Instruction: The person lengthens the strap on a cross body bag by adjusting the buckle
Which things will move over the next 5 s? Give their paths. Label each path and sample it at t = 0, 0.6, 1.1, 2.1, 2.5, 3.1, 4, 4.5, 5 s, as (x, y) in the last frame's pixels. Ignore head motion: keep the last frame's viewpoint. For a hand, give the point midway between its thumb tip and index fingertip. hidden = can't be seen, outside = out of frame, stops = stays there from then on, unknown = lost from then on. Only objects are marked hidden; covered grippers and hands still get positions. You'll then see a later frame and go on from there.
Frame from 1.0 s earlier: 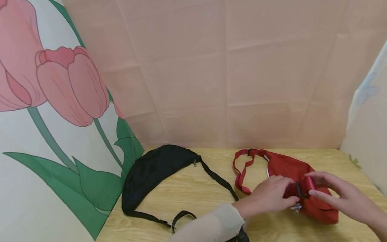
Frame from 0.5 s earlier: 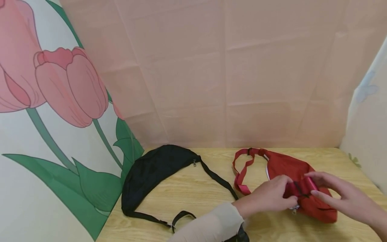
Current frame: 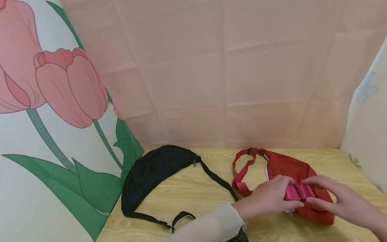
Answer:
left hand: (307, 196) (302, 197) (299, 197) (295, 198) (294, 197) (292, 197) (291, 196) (289, 196) (287, 194)
right hand: (312, 193) (315, 193) (307, 193) (309, 195) (302, 195) (305, 195) (304, 195) (299, 196) (305, 192)

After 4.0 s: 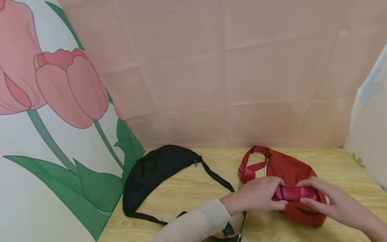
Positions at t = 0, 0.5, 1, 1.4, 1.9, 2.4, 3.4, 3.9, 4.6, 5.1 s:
red cross body bag: (289, 175) (288, 175) (287, 175) (287, 175) (287, 175) (287, 175) (293, 176) (298, 175) (302, 174) (304, 173)
left hand: (293, 197) (291, 196) (289, 194) (288, 194) (288, 194) (285, 194) (282, 197) stops
right hand: (306, 196) (301, 197) (307, 193) (305, 194) (301, 192) (304, 185) (305, 189) (312, 191) (306, 187) (312, 187)

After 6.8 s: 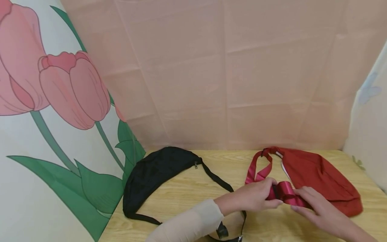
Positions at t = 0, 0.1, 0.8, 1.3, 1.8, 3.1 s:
right hand: (297, 202) (298, 201) (306, 198) (311, 197) (314, 197) unknown

